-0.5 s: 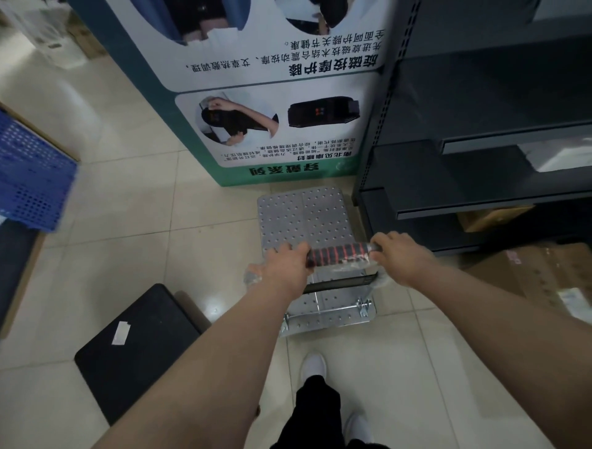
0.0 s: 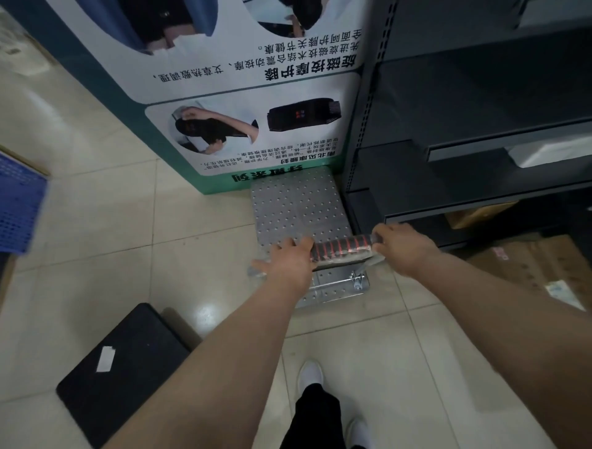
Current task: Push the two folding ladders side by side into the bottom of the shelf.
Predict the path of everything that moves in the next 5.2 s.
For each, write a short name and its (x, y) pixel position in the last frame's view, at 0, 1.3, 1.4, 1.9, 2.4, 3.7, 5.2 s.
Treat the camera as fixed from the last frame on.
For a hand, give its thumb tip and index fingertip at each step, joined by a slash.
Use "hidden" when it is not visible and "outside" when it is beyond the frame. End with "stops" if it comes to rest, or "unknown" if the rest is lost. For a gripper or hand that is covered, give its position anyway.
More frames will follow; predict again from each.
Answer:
silver folding platform cart: (307, 231) (319, 228) stops
black folding platform cart: (130, 375) (130, 375) (130, 375) outside outside (113, 401) (97, 276)
left hand: (309, 262)/(310, 247) outside/(198, 416) outside outside outside (67, 438)/(73, 425) (70, 288)/(78, 278)
right hand: (380, 244)/(378, 240) (294, 422)/(288, 373) outside/(250, 413) outside outside (159, 384)/(152, 358) (148, 280)/(145, 252)

